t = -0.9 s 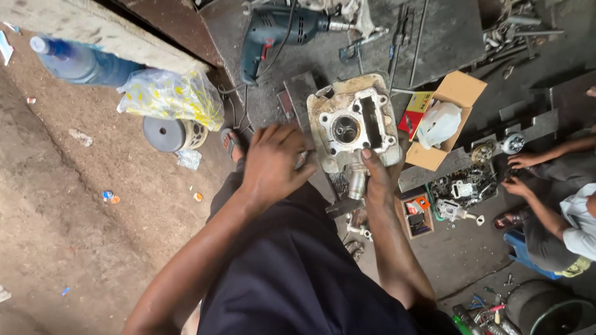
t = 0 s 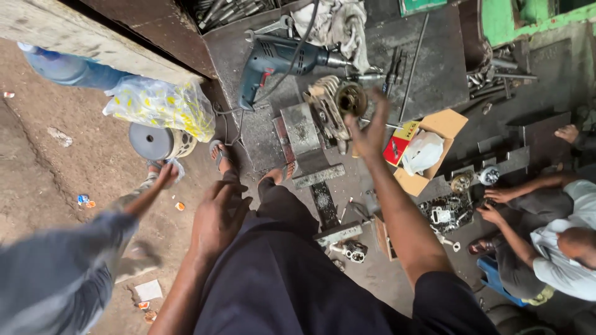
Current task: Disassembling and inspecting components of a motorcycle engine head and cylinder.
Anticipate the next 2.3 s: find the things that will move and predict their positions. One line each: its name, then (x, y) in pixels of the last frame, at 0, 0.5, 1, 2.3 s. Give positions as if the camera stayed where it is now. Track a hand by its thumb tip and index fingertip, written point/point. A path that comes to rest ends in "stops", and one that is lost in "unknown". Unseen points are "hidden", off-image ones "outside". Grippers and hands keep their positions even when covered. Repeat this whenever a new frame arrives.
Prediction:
dirty white rag: (338, 25) (338, 11) (296, 138) (217, 146)
left hand: (248, 200)/(243, 189) (250, 207)/(246, 195) (315, 180)/(316, 143) (188, 164)/(249, 131)
right hand: (338, 116)/(366, 88) (356, 17)/(354, 22) (345, 141)/(314, 122) (249, 127)/(264, 112)

